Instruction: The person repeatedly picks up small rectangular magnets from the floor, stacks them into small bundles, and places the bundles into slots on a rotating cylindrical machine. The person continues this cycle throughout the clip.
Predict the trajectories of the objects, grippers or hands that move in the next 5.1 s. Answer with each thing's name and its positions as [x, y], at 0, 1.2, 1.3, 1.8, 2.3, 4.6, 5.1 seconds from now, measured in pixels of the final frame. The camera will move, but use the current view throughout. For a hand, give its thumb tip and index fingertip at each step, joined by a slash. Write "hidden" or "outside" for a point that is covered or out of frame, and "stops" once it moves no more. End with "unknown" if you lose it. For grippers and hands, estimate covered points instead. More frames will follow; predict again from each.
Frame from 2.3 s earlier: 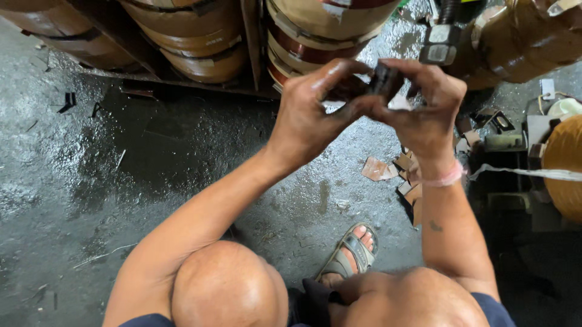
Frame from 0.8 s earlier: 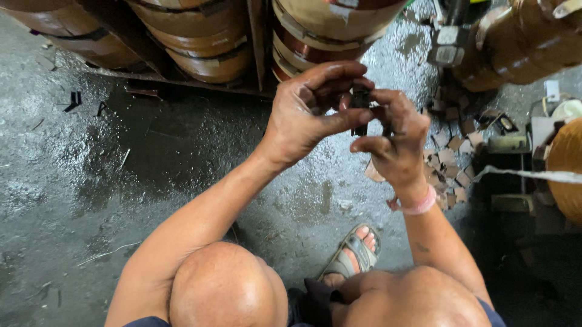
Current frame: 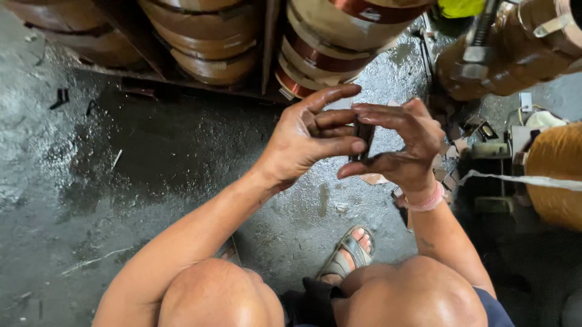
stack of small dark rectangular pieces: [363, 138] [355, 134] [353, 137] [366, 137] [347, 123] hidden hidden
left hand: [354, 146]/[355, 90] [351, 145]/[354, 92] [348, 145]/[355, 93] [355, 151]/[359, 93] [350, 141]/[351, 96] [369, 51]/[365, 33] unknown
right hand: [343, 177]/[368, 117] [332, 169]/[357, 118] [329, 166]/[356, 120] [338, 166]/[366, 119] [326, 158]/[350, 112] [451, 44]/[465, 26] [378, 87]/[397, 84]

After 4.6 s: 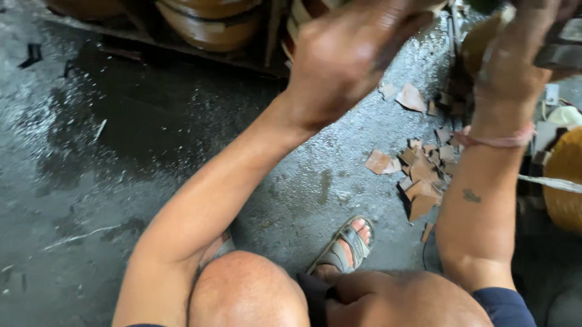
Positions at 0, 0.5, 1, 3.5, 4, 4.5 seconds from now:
right hand: [504, 19]/outside [413, 68]/[436, 66] [411, 70]/[426, 69] outside [347, 40]/[383, 26] [303, 129]/[325, 116]

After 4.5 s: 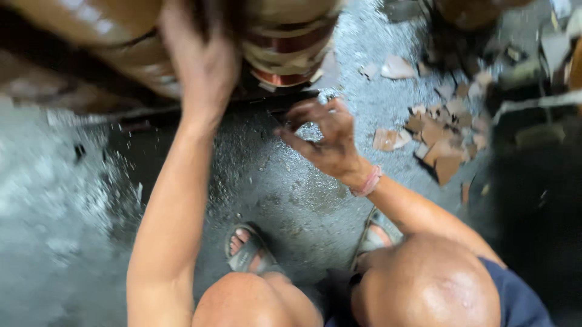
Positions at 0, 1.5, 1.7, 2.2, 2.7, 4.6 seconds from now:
stack of small dark rectangular pieces: hidden [380, 179] hidden hidden hidden [407, 151]
large angular brown board scrap: hidden [447, 144] [443, 161] [458, 151] stops
left hand: [209, 1]/outside [368, 186]/[376, 182] [371, 185]/[384, 180] [415, 182]/[421, 175] [410, 158]/[409, 157] [412, 158]/[410, 145]
right hand: [278, 134]/[291, 116] [453, 146]/[461, 141] [451, 169]/[457, 170] unknown

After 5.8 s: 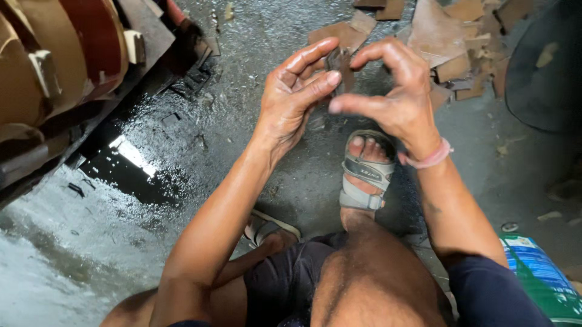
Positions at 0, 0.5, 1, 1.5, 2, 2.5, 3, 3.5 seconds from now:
stack of small dark rectangular pieces: [336, 69] [332, 68] [345, 82] [358, 104] [366, 104] [364, 107] [358, 109] [349, 107]
left hand: [334, 79]/[331, 41] [341, 95]/[327, 35] [346, 99]/[334, 45] [354, 112]/[350, 64] [348, 108]/[350, 69] [353, 112]/[354, 71] [347, 109]/[353, 63] [347, 106]/[352, 61]
right hand: [333, 105]/[360, 68] [365, 90]/[378, 63] [342, 135]/[372, 74] [345, 139]/[366, 83] [349, 134]/[371, 82] [352, 131]/[372, 85] [336, 146]/[364, 81] [336, 134]/[365, 116]

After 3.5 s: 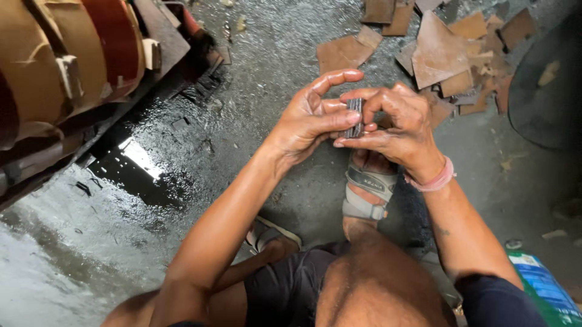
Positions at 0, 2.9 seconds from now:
stack of small dark rectangular pieces: [354, 118] [356, 54]
left hand: [353, 117]/[358, 75] [351, 64]/[348, 46]
right hand: [340, 144]/[370, 127] outside

